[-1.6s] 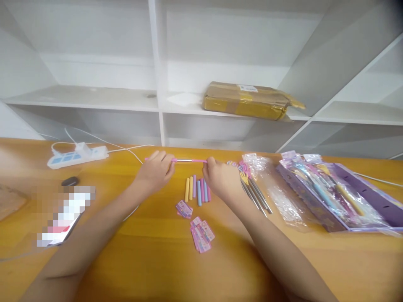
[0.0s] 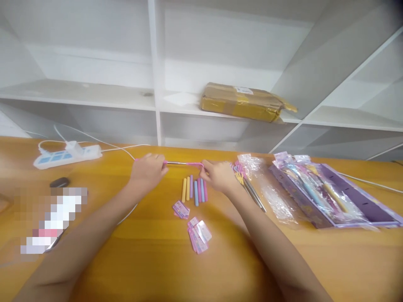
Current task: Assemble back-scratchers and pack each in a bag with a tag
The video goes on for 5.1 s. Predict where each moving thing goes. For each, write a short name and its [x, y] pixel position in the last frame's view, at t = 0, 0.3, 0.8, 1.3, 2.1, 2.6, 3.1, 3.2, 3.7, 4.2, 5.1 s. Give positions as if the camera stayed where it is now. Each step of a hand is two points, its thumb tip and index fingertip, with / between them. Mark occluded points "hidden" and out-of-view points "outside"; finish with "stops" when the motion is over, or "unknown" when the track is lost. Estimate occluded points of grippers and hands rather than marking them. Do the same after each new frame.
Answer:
pink telescopic back-scratcher: [176, 164] [179, 160] [183, 150] [190, 150] [186, 152] [181, 154] [179, 152] [180, 153] [182, 151] [181, 152] [200, 201]
left hand: [163, 163]/[160, 166] [154, 157]/[151, 162] [125, 146]/[127, 150] [127, 147]/[127, 151] [127, 146]/[128, 149] [139, 152]/[138, 158] [135, 150]/[136, 154] [137, 151]/[138, 155] [137, 150]/[138, 154] [139, 153]/[139, 158] [204, 215]/[202, 226]
right hand: [203, 168]/[205, 171] [208, 165]/[210, 168] [251, 157]/[250, 156] [263, 156]/[260, 156] [256, 161]/[256, 165] [245, 158]/[243, 158] [242, 158]/[240, 156] [243, 158]/[240, 156] [245, 157]/[242, 155] [247, 156]/[245, 156] [220, 169]/[214, 165]

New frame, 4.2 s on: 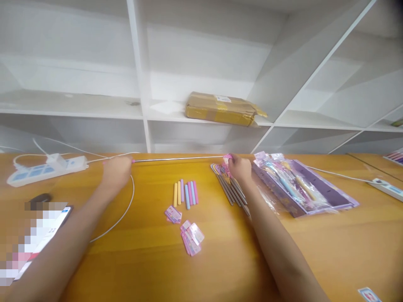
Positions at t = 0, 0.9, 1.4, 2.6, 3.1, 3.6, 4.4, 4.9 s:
pink telescopic back-scratcher: [171, 159] [191, 204] [173, 210] [178, 210] [182, 177] [181, 169] [211, 168] [215, 167]
clear plastic bag: hidden hidden hidden [272, 164] [200, 165] [189, 167] [158, 160] [155, 163]
left hand: [129, 162]/[129, 167] [195, 217]/[193, 228] [174, 216]/[175, 222] [179, 219]/[182, 225] [193, 184]/[194, 183] [189, 191]/[185, 196] [154, 154]/[151, 159] [143, 147]/[143, 154]
right hand: [232, 159]/[230, 158] [207, 172]/[202, 169] [258, 181]/[253, 182] [276, 174]/[274, 176] [206, 167]/[208, 160] [181, 169]/[174, 174] [206, 171]/[205, 179] [213, 169]/[212, 171]

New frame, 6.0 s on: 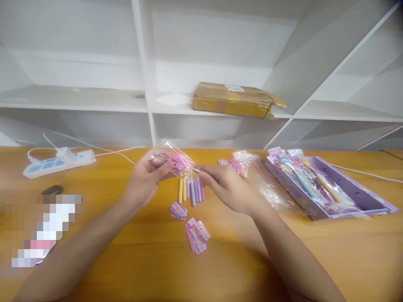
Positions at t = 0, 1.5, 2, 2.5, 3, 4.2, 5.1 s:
pink telescopic back-scratcher: [201, 172] [151, 158] [151, 150] [159, 154] [163, 157] [172, 166] [195, 265]
clear plastic bag: [167, 157] [142, 155] [144, 146] [152, 148] [153, 145] [164, 155] [197, 251]
left hand: [174, 163]/[171, 157] [181, 167]/[181, 167] [177, 162]/[173, 162] [185, 173]/[183, 168] [195, 192]/[194, 185] [191, 193]/[192, 195] outside/[192, 299]
right hand: [200, 173]/[197, 183] [191, 173]/[198, 171] [197, 182]/[191, 169] [195, 186]/[196, 186] [190, 183]/[190, 177] [190, 184]/[193, 204] [196, 242]/[194, 251]

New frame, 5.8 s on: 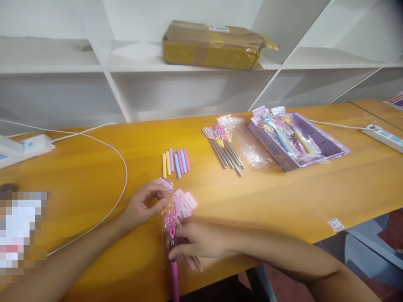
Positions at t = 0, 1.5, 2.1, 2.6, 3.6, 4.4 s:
pink paper tag: hidden [178, 217] [177, 201] [182, 181] [182, 179] [178, 182]
left hand: [165, 201]/[168, 193] [167, 192]/[168, 189] [165, 199]/[171, 190] [170, 207]/[173, 194] [159, 196]/[173, 183] [156, 192]/[172, 180]
right hand: [168, 262]/[176, 261] [185, 227]/[183, 234] [181, 204]/[177, 202] [183, 186]/[184, 179] [187, 182]/[187, 176] [184, 184]/[186, 181]

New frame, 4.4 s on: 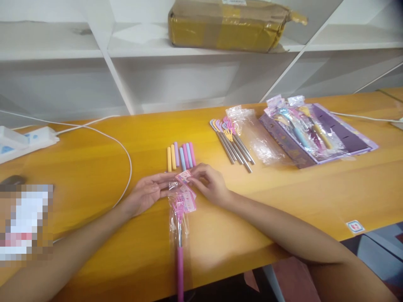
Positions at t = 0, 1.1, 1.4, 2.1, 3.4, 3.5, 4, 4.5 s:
pink telescopic back-scratcher: [180, 249] [180, 249] [180, 249] [182, 255] [178, 258] stops
clear plastic bag: [179, 235] [182, 236] [181, 238] [180, 240] [176, 242] stops
pink paper tag: [184, 177] [180, 188] [180, 192] [180, 193] [176, 196] stops
left hand: [161, 187]/[177, 175] [163, 191]/[180, 177] [163, 193]/[180, 178] [175, 202]/[180, 175] [178, 199]/[182, 195] [178, 200]/[182, 195] [177, 201]/[182, 195] [173, 202]/[178, 195]
right hand: [190, 180]/[191, 177] [189, 188]/[182, 185] [189, 192]/[180, 185] [188, 191]/[185, 189] [185, 211]/[177, 202] [185, 210]/[180, 203] [184, 209]/[193, 205] [191, 203]/[197, 204]

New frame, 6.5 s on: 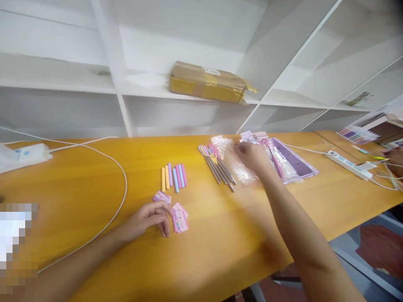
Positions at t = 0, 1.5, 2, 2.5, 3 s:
yellow handle grip: [163, 180] [155, 178] [152, 160] [156, 161] [156, 157]
metal scratcher rod with yellow claw: [223, 174] [236, 169] hidden [230, 132] hidden
left hand: [167, 216]/[172, 218] [157, 175]/[158, 172] [152, 162]/[158, 158] [150, 166]/[161, 157] [142, 173]/[159, 153]

